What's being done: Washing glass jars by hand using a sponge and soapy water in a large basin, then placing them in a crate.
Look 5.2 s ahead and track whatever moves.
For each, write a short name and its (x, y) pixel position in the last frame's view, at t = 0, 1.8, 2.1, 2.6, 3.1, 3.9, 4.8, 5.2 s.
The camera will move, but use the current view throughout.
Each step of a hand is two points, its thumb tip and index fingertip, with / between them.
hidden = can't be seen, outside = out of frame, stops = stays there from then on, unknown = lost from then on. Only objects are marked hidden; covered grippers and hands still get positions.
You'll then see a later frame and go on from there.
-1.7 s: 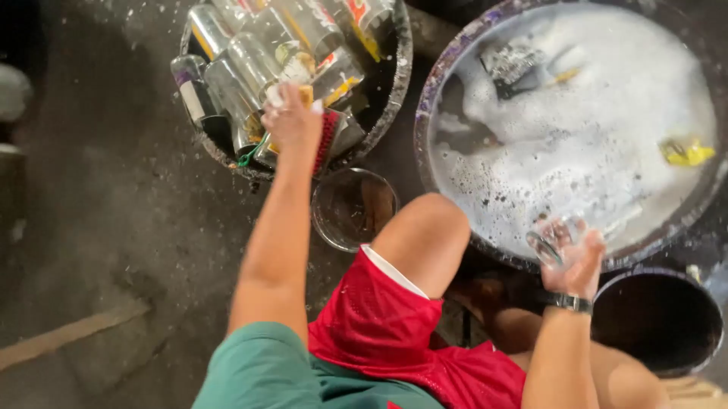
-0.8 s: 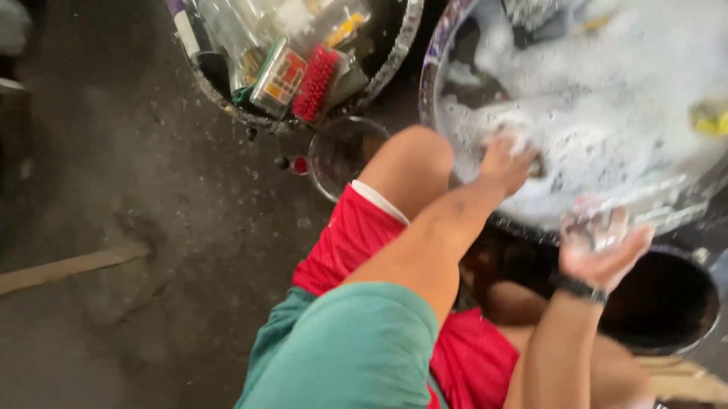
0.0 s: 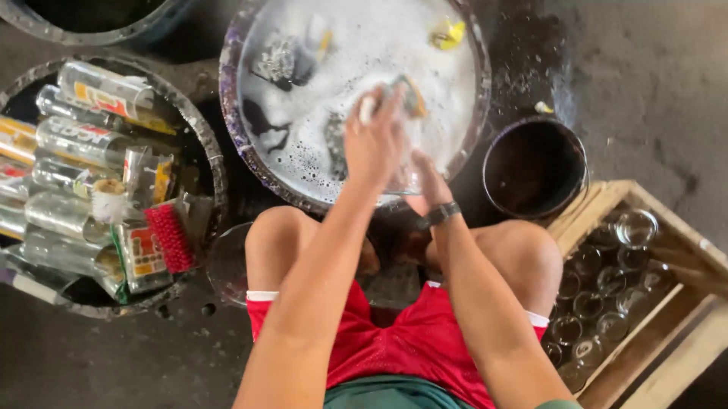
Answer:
clear glass jar: (407, 153) (443, 134) (456, 130) (436, 127) (445, 120) (427, 138) (448, 145) (457, 137)
yellow and green sponge: (408, 98) (438, 92) (445, 159) (440, 139) (410, 149) (428, 100) (437, 172) (412, 174)
left hand: (400, 124)/(406, 97) (420, 119)/(422, 92) (409, 180)/(430, 154) (414, 155)/(422, 127) (394, 165)/(391, 143) (405, 127)/(411, 96) (427, 186)/(429, 179) (399, 186)/(410, 167)
right hand: (429, 141)/(418, 152) (474, 121)/(441, 111) (458, 117)/(452, 111) (454, 128)/(438, 110) (477, 117)/(428, 106) (468, 128)/(427, 120) (471, 130)/(441, 127) (482, 135)/(445, 126)

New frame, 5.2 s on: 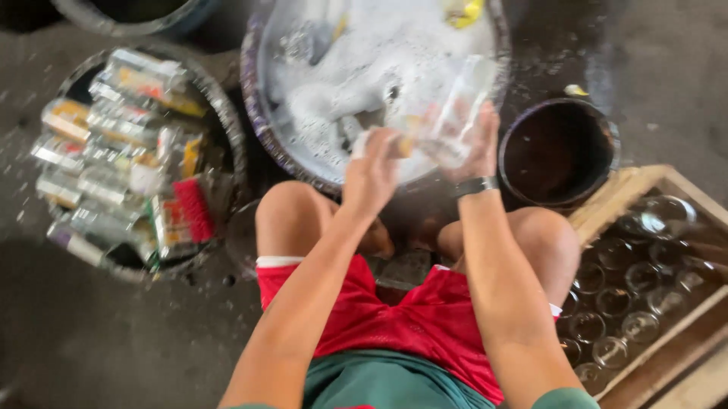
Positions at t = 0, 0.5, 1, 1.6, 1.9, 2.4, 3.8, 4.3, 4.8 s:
clear glass jar: (457, 110) (446, 111) (442, 113) (458, 135) (444, 140) (456, 125) (436, 121) (431, 118) (462, 101)
yellow and green sponge: (402, 142) (412, 93) (406, 112) (415, 125) (410, 132) (288, 111) (266, 33) stops
left hand: (396, 159)/(405, 138) (404, 106)/(397, 84) (441, 156)/(396, 100) (431, 156)/(412, 120) (391, 157)/(405, 126) (278, 116)/(270, 96) (401, 92)/(401, 96) (405, 106)/(403, 108) (340, 85)/(341, 64)
right hand: (482, 107)/(446, 100) (471, 105)/(437, 89) (465, 112)/(454, 100) (450, 106)/(435, 117) (462, 93)/(438, 109) (484, 105)/(470, 95) (435, 104)/(456, 109) (414, 123)/(452, 114) (435, 90)/(466, 69)

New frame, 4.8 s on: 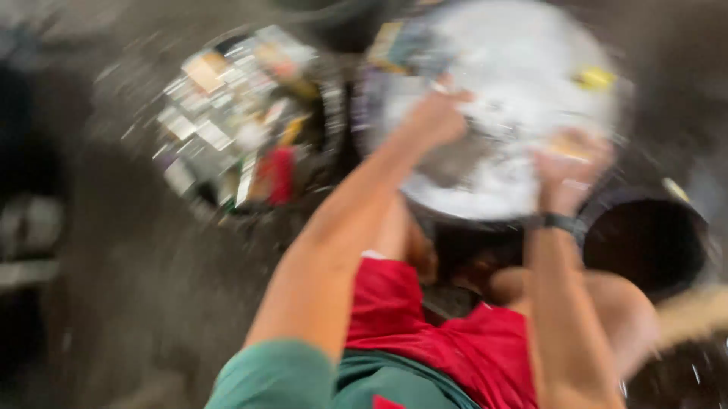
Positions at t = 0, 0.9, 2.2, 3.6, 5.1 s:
clear glass jar: (563, 161) (571, 147) (610, 144) (627, 129) (615, 130)
green-handled white bottle brush: (245, 150) (244, 153) (500, 148) (582, 139) (596, 139)
left hand: (451, 112)/(458, 95) (228, 189)/(229, 182) (437, 169)/(445, 162) (523, 185)/(527, 187) (521, 165)/(514, 161)
right hand: (539, 144)/(579, 134) (613, 138)/(607, 120) (685, 138)/(631, 142) (644, 121)/(636, 99) (712, 119)/(669, 108)

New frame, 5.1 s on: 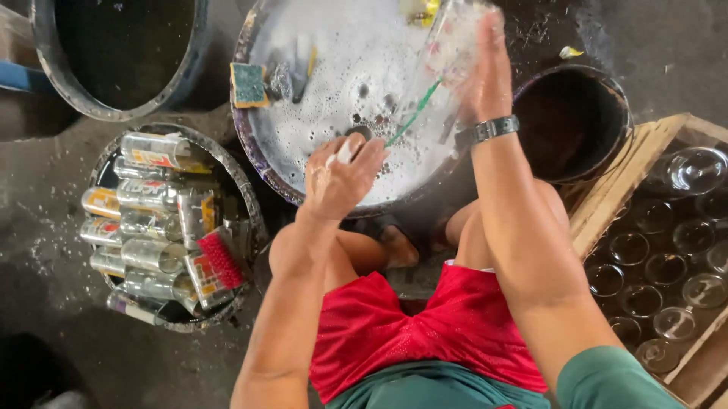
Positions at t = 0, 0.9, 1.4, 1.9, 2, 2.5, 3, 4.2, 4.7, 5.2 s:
clear glass jar: (449, 62) (474, 47) (461, 52) (483, 52) (467, 56) (487, 49) (478, 55) (453, 59) (455, 56) (464, 54)
green-handled white bottle brush: (440, 80) (445, 69) (452, 69) (436, 129) (444, 108) (445, 138) (457, 108) (441, 96) (435, 115) (437, 149)
left hand: (386, 146)/(378, 146) (404, 144)/(417, 158) (425, 148)/(445, 152) (388, 207)/(391, 201) (400, 188)/(403, 184) (398, 221)/(405, 215) (419, 194)/(421, 186) (408, 187)/(409, 181) (404, 202)/(407, 193) (396, 225)/(403, 217)
right hand: (507, 16)/(488, 10) (524, 23)/outside (494, 24)/(513, 13) (536, 20)/outside (524, 25)/(503, 10) (550, 15)/outside (530, 26)/(513, 7) (502, 24)/(449, 10) (502, 27)/(443, 12) (517, 28)/(462, 9)

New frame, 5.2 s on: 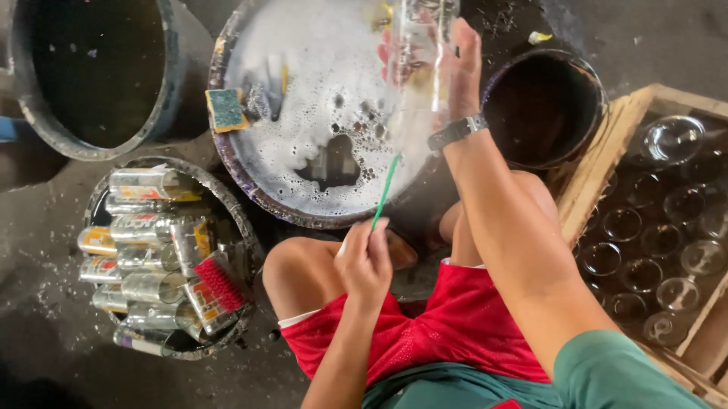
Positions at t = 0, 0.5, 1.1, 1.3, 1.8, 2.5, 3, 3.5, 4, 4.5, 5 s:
clear glass jar: (422, 55) (422, 55) (414, 62) (410, 61) (426, 57) (449, 42) (422, 61) (405, 69) (347, 120) (356, 144) (378, 144)
green-handled white bottle brush: (398, 151) (404, 156) (396, 132) (403, 77) (401, 99) (409, 96) (253, 123) (247, 126) stops
left hand: (377, 229)/(384, 220) (380, 234)/(382, 225) (374, 213)/(378, 205) (383, 179)/(390, 170) (382, 184)/(396, 183) (366, 181)/(382, 179) (248, 174)/(238, 164) (358, 134)/(370, 128) (317, 132)/(365, 139) (378, 154)/(352, 153) (385, 164)/(354, 152)
right hand: (464, 23)/(415, 11) (457, 19)/(419, 18) (445, 24)/(407, 12) (453, 24)/(408, 11) (481, 22)/outside (491, 11)/(432, 11) (438, 37)/(435, 36) (424, 35)/(423, 32) (335, 146)/(353, 78) (371, 155)/(373, 145) (395, 155)/(397, 160)

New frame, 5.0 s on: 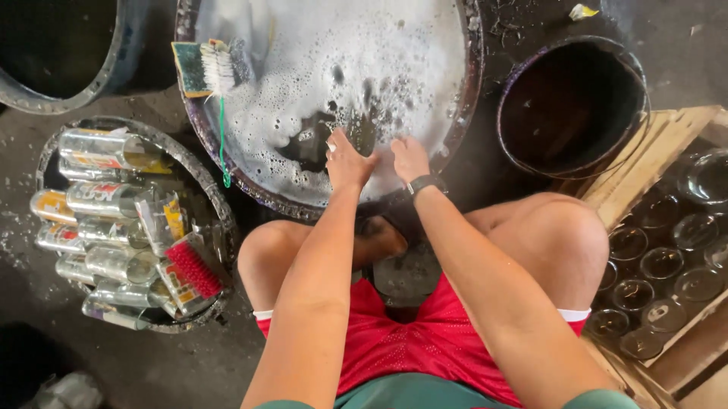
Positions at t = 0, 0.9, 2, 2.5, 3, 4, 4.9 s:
clear glass jar: (373, 127) (353, 114) (382, 116) (368, 130) (336, 115) (567, 99) (523, 120)
left hand: (379, 154)/(345, 136) (344, 131)/(342, 121) (332, 136)/(335, 131) (334, 139)/(342, 140) (326, 127)/(330, 116) (575, 130)/(540, 97) (514, 110)/(514, 94)
right hand: (392, 143)/(393, 146) (362, 141)/(378, 107) (368, 111)/(401, 108) (382, 119)/(370, 131) (332, 148)/(368, 85) (593, 104)/(559, 115) (512, 152)/(518, 152)

